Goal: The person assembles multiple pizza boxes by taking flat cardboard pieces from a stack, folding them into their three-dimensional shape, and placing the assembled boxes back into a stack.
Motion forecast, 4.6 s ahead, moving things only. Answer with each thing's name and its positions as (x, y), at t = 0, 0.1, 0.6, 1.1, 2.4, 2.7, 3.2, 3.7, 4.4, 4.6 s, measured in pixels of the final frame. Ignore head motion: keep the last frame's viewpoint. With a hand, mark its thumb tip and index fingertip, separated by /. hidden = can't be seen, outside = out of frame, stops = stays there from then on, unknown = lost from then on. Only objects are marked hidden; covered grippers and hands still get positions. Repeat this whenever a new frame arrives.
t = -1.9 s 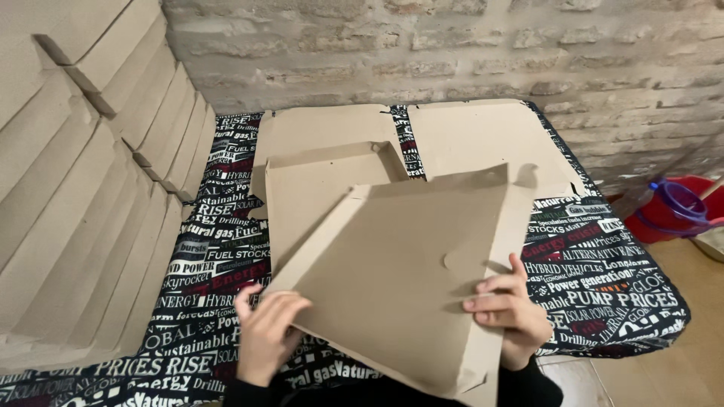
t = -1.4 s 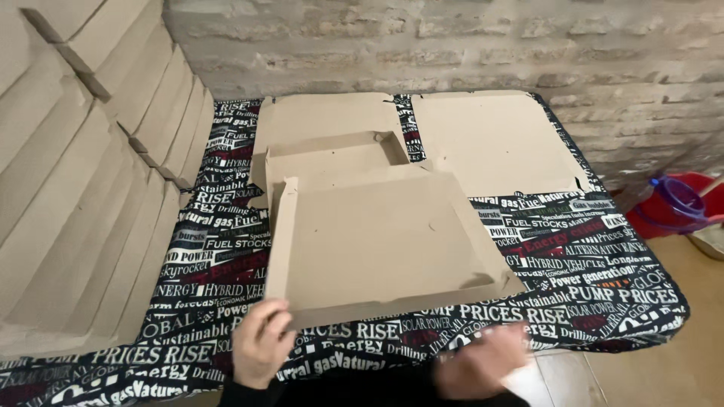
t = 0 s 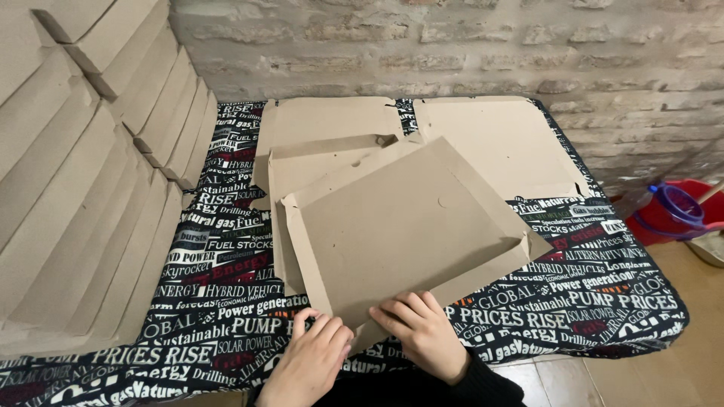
brown cardboard pizza box lid: (402, 237) (401, 240) (421, 265) (336, 177) (510, 152) (519, 150) (546, 145) (583, 127) (504, 142) (513, 152)
left hand: (348, 343)/(349, 345) (348, 340)/(350, 343) (348, 344)/(349, 340) (266, 252)/(263, 259) (302, 306)/(287, 271) (307, 306)/(300, 271) (306, 305)/(306, 278) stops
right hand: (406, 321)/(372, 307) (405, 317)/(374, 306) (454, 343)/(439, 338) (475, 315)/(545, 334) (535, 185)/(552, 182) (548, 190)/(560, 185) (564, 197)/(581, 196) (636, 187)/(649, 190) (531, 162)/(547, 132) (485, 190)/(497, 171)

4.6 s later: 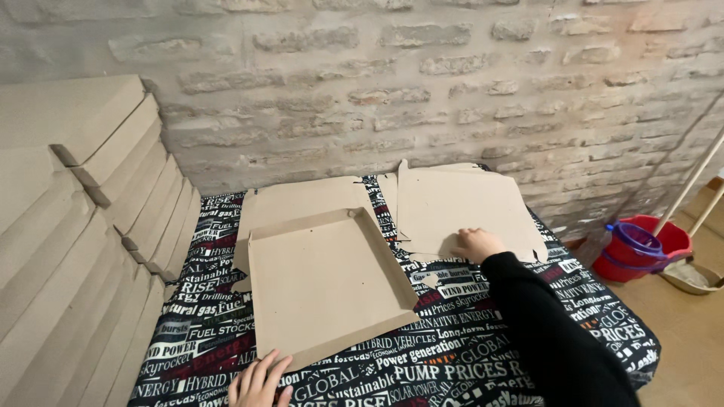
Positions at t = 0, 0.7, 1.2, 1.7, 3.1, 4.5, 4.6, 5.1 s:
brown cardboard pizza box lid: (466, 213) (457, 215) (457, 213) (442, 207) stops
brown cardboard pizza box base: (325, 285) (325, 285) (325, 285) (331, 278) (342, 302) (349, 296) (354, 296) (380, 301)
left hand: (293, 385)/(289, 358) (293, 387)/(290, 357) (291, 386)/(290, 357) (309, 371)/(311, 360) (312, 391)/(302, 392) (288, 362)/(286, 341) (279, 365)/(276, 344) (335, 386)/(316, 381)
right hand: (452, 249)/(460, 231) (441, 264)/(431, 253) (450, 262)/(439, 250) (391, 321)/(371, 312) (396, 366)/(386, 349) (416, 331)/(429, 338) (431, 321)/(439, 330) (365, 379)/(350, 357)

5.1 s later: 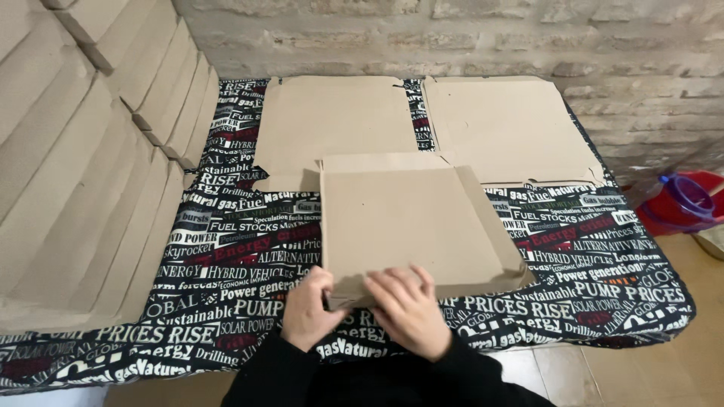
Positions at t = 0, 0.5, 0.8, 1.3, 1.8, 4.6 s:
brown cardboard pizza box base: (409, 228) (378, 231) (377, 229) (390, 263) (361, 189) (303, 151)
left hand: (349, 298)/(331, 292) (345, 324)/(330, 314) (344, 324)/(343, 318) (290, 313)/(318, 295) (265, 235)/(267, 238) outside
right hand: (382, 301)/(370, 279) (349, 310)/(340, 292) (353, 311)/(345, 297) (412, 335)/(403, 332) (513, 291)/(581, 313) unknown

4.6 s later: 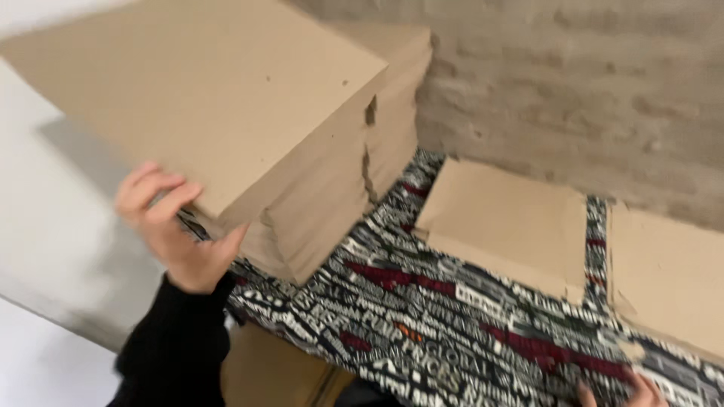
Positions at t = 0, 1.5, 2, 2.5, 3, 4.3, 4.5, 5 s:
brown cardboard pizza box lid: (209, 96) (507, 334) (534, 298) (537, 298) (548, 293) (547, 292) (547, 301) (542, 320)
left hand: (254, 211)/(200, 188) (414, 305)/(404, 282) (427, 288)/(429, 262) (448, 226)/(438, 205) (462, 312)/(454, 288) (482, 340)/(480, 332) (475, 362)/(474, 346) (399, 280)/(406, 274)

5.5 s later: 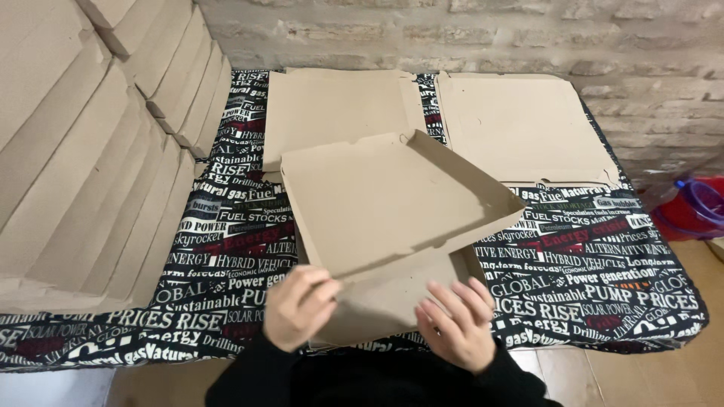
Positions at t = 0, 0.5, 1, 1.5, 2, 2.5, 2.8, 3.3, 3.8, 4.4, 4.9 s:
brown cardboard pizza box lid: (390, 203) (407, 221) (417, 242) (443, 228) (431, 226) (452, 237) (449, 238) (436, 245) (424, 225) (430, 243) (424, 241)
left hand: (335, 283)/(331, 282) (386, 330)/(384, 324) (331, 310)/(354, 304) (332, 307)/(331, 300) (356, 304)/(357, 299) (385, 329)/(381, 318) (388, 329)/(381, 326) (340, 313)/(364, 303) (351, 305)/(350, 297) (397, 350)/(377, 335) (382, 344)/(375, 340)
right hand: (430, 304)/(434, 303) (423, 300)/(405, 286) (464, 313)/(458, 324) (526, 279)/(545, 276) (508, 311)/(519, 299) (417, 311)/(407, 301) (419, 316)/(406, 302) (492, 318)/(493, 331) (578, 324)/(600, 313) (439, 317)/(436, 322) (430, 330)/(429, 316)

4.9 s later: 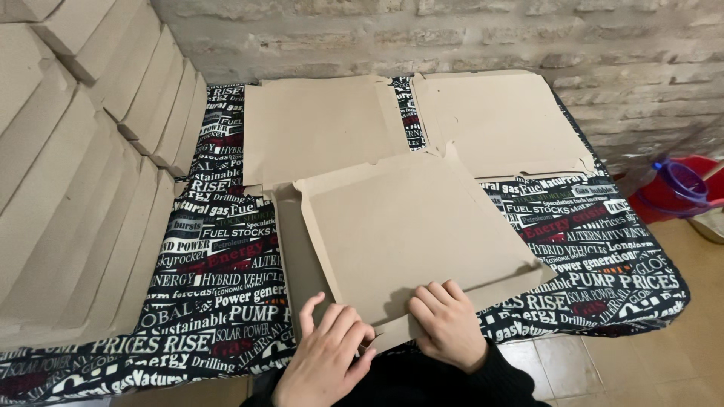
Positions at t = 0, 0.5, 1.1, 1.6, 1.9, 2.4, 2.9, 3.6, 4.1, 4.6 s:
brown cardboard pizza box lid: (409, 240) (415, 241) (433, 249) (390, 170) (280, 143) (445, 138) (504, 130) (496, 134) (555, 91) (532, 101)
left hand: (373, 346)/(367, 343) (358, 345)/(361, 346) (348, 343)/(368, 333) (301, 247)/(300, 215) (328, 260)/(326, 254) (389, 311)/(379, 294) (307, 291)/(301, 269) (318, 321)/(323, 329) (315, 320)/(321, 323) (310, 320)/(317, 317)
right hand: (422, 328)/(420, 314) (416, 324)/(411, 318) (446, 328)/(437, 323) (474, 382)/(485, 385) (369, 359)/(358, 301) (485, 252)/(499, 229) (550, 161)/(560, 162) (551, 174)/(561, 167) (650, 125)/(661, 117) (663, 75)/(673, 63)

